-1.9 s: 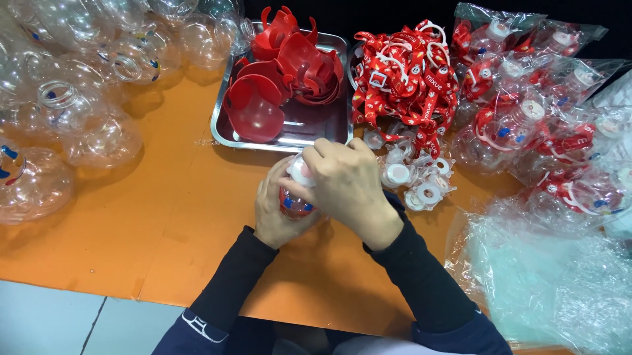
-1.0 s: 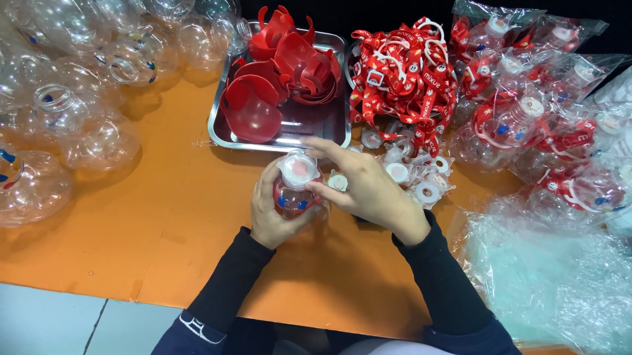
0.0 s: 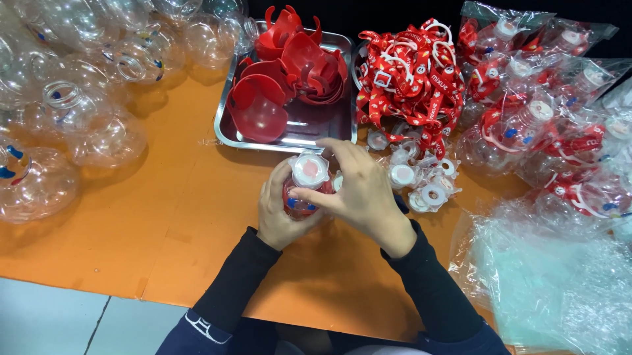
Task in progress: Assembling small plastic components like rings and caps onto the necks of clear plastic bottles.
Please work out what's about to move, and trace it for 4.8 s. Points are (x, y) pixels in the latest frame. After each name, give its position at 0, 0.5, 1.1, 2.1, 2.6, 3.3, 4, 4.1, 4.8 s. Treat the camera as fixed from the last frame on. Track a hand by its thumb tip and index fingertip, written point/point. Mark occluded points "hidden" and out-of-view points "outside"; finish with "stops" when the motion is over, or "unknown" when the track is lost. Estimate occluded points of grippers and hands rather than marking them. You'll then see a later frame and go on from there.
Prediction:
white and clear bottle cap: hidden hidden hidden hidden hidden (381, 132) (342, 172) (329, 173) (308, 170)
right hand: (293, 192)/(317, 142) (306, 188)/(293, 153) (320, 192)/(285, 162) (373, 134)/(372, 130) (377, 157)/(373, 142) (382, 144)/(383, 134) (349, 191)/(349, 184) (338, 192)/(336, 186) (305, 189)/(305, 169)

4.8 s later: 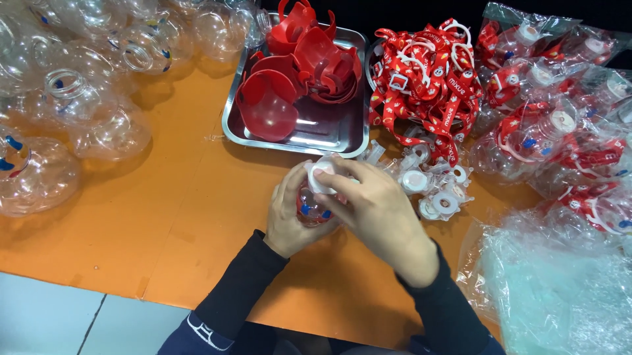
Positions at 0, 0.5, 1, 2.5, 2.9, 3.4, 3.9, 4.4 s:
white and clear bottle cap: (323, 177) (324, 179) (322, 177) (323, 178) (325, 180) (447, 156) hidden hidden
left hand: (343, 217)/(309, 170) (340, 219)/(309, 170) (344, 216)/(303, 171) (343, 217)/(304, 171) (344, 218)/(306, 169) (338, 211)/(293, 158) (374, 266)/(380, 259) (410, 190)/(387, 151)
right hand: (319, 196)/(319, 175) (328, 205)/(319, 172) (301, 190)/(337, 185) (292, 203)/(341, 177) (321, 214)/(306, 162) (431, 153)/(449, 134) (384, 180)/(396, 161) (444, 162)/(416, 175)

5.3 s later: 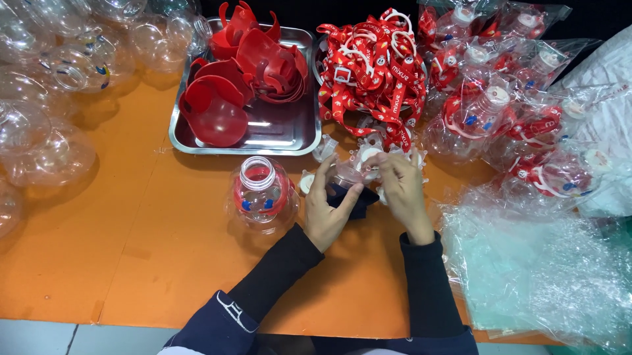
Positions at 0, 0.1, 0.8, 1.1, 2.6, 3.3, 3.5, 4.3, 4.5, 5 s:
white and clear bottle cap: hidden hidden hidden hidden (369, 144) (348, 158) (341, 158) stops
white and clear bottle cap: (369, 159) (372, 158) (358, 173) stops
clear cap with white ring: hidden hidden hidden hidden hidden hidden hidden (384, 136) (383, 137) (400, 139)
left hand: (362, 185)/(334, 152) (355, 179)/(330, 148) (347, 175)/(341, 149) (343, 178)/(344, 150) (354, 186)/(341, 147) (350, 175)/(331, 148) stops
right hand: (381, 154)/(365, 170) (398, 146)/(378, 149) (385, 150)/(372, 146) (387, 127)/(373, 102) (379, 154)/(376, 145) (419, 142)/(419, 128) (420, 133)/(413, 138) (375, 147)/(383, 119) (371, 145)/(379, 119) (379, 151)/(389, 113)

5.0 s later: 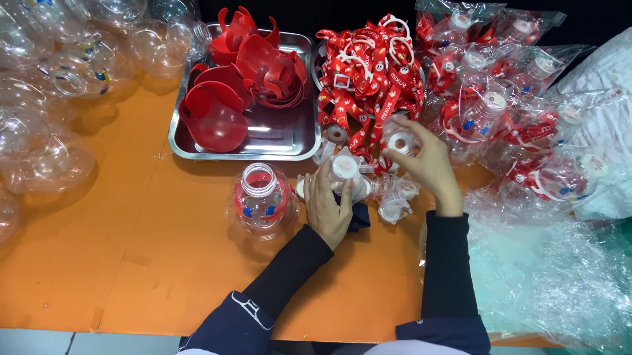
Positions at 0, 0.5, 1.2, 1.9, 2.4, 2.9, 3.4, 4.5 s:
white and clear bottle cap: (345, 167) (344, 175) (352, 201) (258, 176) stops
clear cap with white ring: (400, 144) (373, 179) (372, 185) (371, 191) stops
left hand: (348, 180)/(329, 158) (347, 191)/(325, 168) (355, 219)/(332, 190) (286, 203)/(242, 171) stops
right hand: (379, 156)/(389, 119) (372, 167)/(370, 154) (344, 221)/(336, 186) (250, 194)/(243, 165) (247, 196)/(242, 169) (253, 195)/(245, 166) (249, 199)/(245, 168) (248, 197)/(250, 166)

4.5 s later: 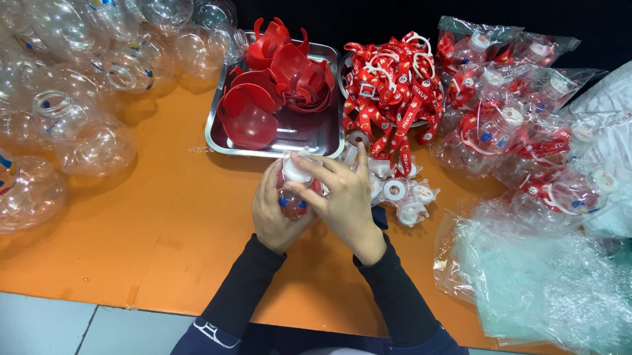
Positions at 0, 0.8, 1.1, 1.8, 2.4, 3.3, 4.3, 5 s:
left hand: (318, 198)/(280, 163) (320, 198)/(284, 162) (317, 199)/(283, 160) (314, 206)/(278, 153) (327, 207)/(289, 160) (327, 203)/(288, 163) stops
right hand: (288, 186)/(291, 158) (292, 184)/(292, 159) (296, 186)/(288, 161) (309, 191)/(289, 165) (299, 188)/(290, 149) (297, 188)/(293, 150) (287, 175)/(286, 151) (296, 194)/(291, 150)

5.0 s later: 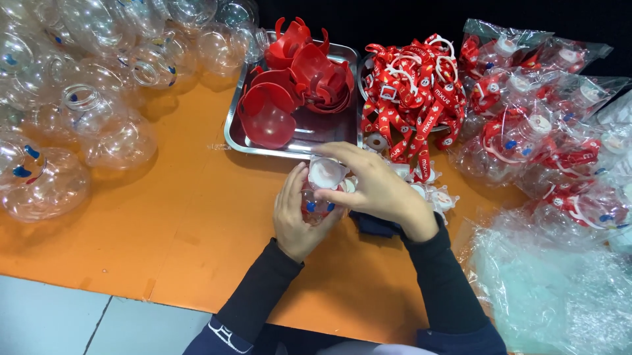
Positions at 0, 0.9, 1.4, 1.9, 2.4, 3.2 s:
right hand: (316, 195)/(313, 151) (307, 193)/(340, 143) (312, 187)/(320, 154) (323, 189)/(319, 151) (325, 195)/(323, 155) (309, 183)/(348, 182)

